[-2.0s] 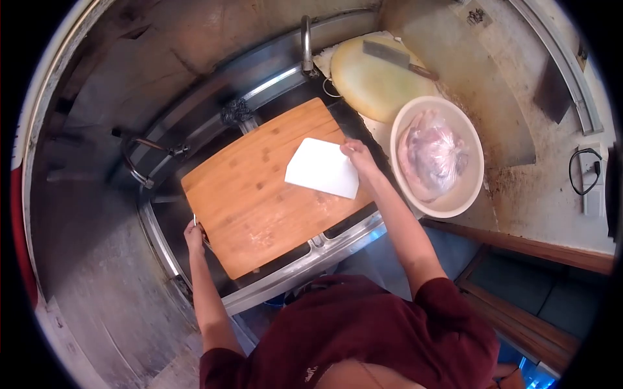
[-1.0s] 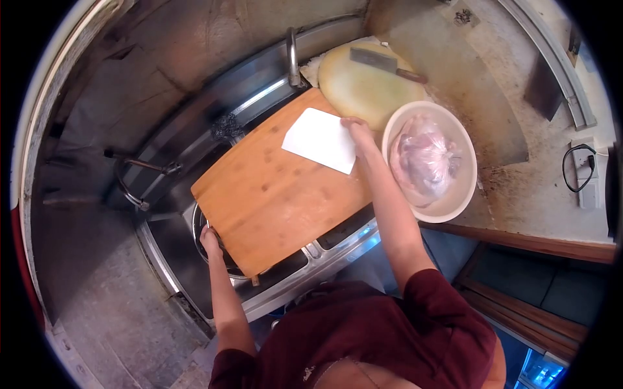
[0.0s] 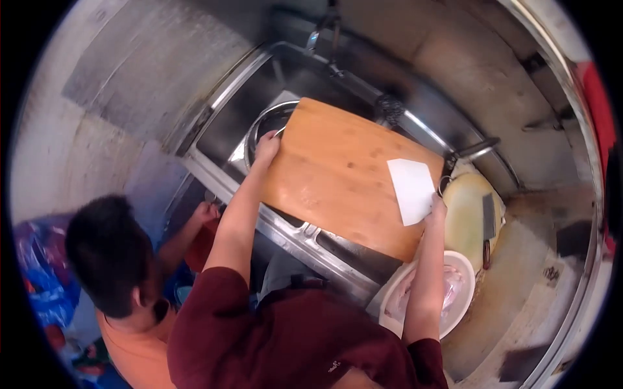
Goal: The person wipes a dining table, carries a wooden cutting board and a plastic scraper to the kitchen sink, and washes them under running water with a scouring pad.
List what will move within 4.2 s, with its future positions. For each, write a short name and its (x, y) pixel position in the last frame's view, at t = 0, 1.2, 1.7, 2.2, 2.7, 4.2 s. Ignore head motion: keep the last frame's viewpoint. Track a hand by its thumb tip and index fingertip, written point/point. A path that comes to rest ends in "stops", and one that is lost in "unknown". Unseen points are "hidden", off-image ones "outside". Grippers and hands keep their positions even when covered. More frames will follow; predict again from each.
left hand: (277, 134)/(277, 133) (273, 139)/(275, 141) (271, 143)/(274, 143) (265, 151)/(270, 151) (256, 147)/(261, 146) (280, 132)/(274, 129)
right hand: (434, 192)/(430, 191) (439, 210)/(439, 206) (453, 163)/(447, 170) (451, 159)/(448, 162) (434, 163)/(431, 166) (405, 191)/(432, 181)

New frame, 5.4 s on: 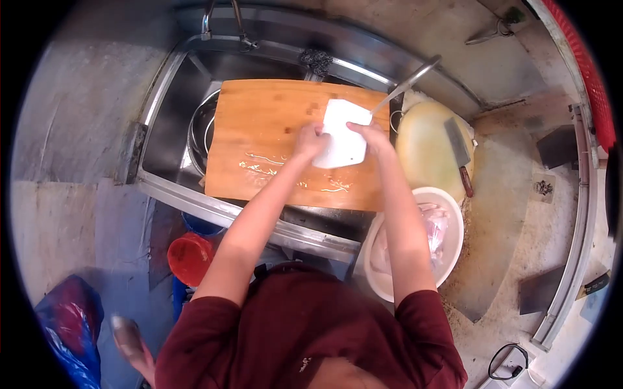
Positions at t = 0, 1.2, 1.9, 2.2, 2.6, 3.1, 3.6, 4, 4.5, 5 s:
white plastic scraper: (343, 134) (262, 123) (269, 108) (400, 121) (246, 141) (345, 157) (348, 149) (273, 146) (237, 169) (399, 156)
left hand: (327, 136)/(319, 128) (207, 146)/(214, 141) stops
right hand: (348, 126)/(351, 124) (268, 107)/(276, 105) (269, 90)/(279, 87) (390, 98)/(393, 93) (228, 139)/(228, 136) (331, 169)/(337, 162) (332, 149)/(335, 147) (261, 148)/(265, 146) (236, 155)/(243, 163) (406, 142)/(408, 142)

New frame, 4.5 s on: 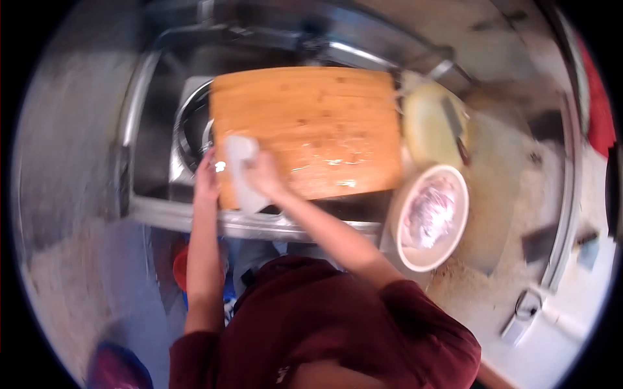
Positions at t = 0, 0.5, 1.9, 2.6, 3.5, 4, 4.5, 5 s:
white plastic scraper: (247, 174) (410, 137) (238, 126) (352, 159) (374, 107) (230, 111) (391, 93) (295, 162)
right hand: (251, 162)/(260, 169) (419, 126)/(418, 125) (245, 109)/(247, 106) (359, 146)/(360, 145) (383, 97)/(386, 95) (235, 94)/(237, 89) (378, 90)/(376, 89) (272, 165)/(276, 160)

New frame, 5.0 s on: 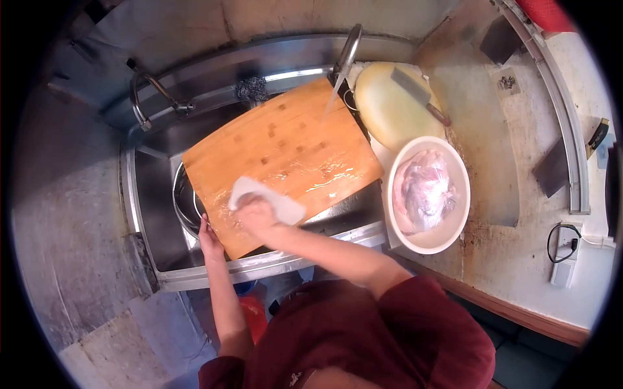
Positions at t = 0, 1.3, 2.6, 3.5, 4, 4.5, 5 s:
wooden cutting board: (280, 167) (288, 156) (288, 156) (286, 164) (315, 166) (326, 159) (331, 163)
white plastic scraper: (268, 200) (401, 127) (395, 142) (406, 151) (402, 168) (338, 186) (338, 190)
steel wool scouring pad: (251, 89) (251, 89) (246, 88) (306, 126) (302, 136) (269, 168) (286, 175)
left hand: (205, 216)/(209, 212) (356, 114)/(341, 97) (253, 85)/(245, 73) (307, 131)/(313, 121) (299, 143)/(304, 131) (266, 172)/(256, 162) (285, 166)/(277, 155)
right hand: (249, 210)/(250, 204) (416, 114)/(411, 114) (414, 131)/(408, 130) (424, 142)/(418, 139) (419, 161)/(413, 157) (347, 179)/(345, 177) (346, 186)/(345, 182)

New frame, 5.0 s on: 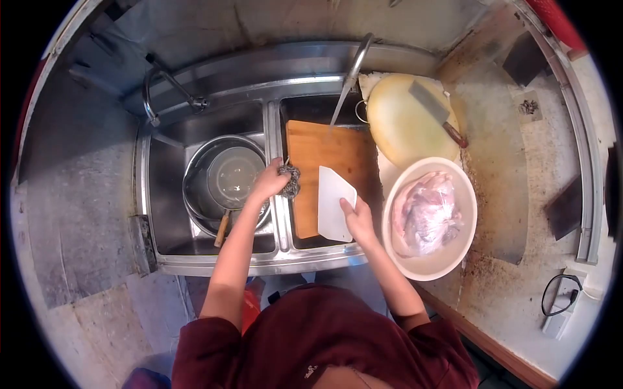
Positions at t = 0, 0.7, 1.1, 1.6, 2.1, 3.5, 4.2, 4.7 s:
wooden cutting board: (330, 175) (350, 184) (318, 189) (245, 196) (270, 187) (278, 182) stops
white plastic scraper: (335, 203) (392, 192) (386, 194) (348, 196) (332, 228) (345, 227) (348, 221) (349, 221)
steel wool scouring pad: (288, 181) (306, 179) (278, 188) (191, 212) (190, 205) (305, 137) (267, 123) (297, 165)
left hand: (286, 172)/(280, 160) (306, 163)/(313, 171) (273, 166)/(286, 167) (183, 191)/(193, 188) (185, 191)/(192, 195) (308, 154)/(310, 141) (281, 129)/(275, 118) (307, 182)/(305, 165)
right hand: (343, 200)/(344, 196) (412, 195)/(406, 187) (409, 195)/(408, 184) (371, 196)/(370, 187) (347, 217)/(346, 212) (369, 226)/(366, 219) (368, 220)/(366, 213) (369, 218)/(367, 210)

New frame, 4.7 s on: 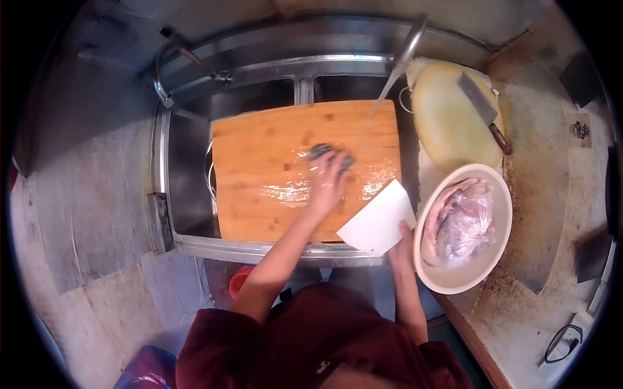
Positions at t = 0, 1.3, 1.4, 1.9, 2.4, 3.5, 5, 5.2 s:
steel wool scouring pad: (330, 158) (320, 218) (348, 203) (354, 94) (236, 124) (231, 140) (311, 113) (368, 99)
left hand: (339, 175)/(338, 157) (317, 240)/(328, 225) (339, 231)/(355, 218) (375, 114)/(375, 97) (253, 131)/(242, 120) (251, 141)/(240, 129) (325, 124)/(321, 108) (377, 111)/(377, 96)

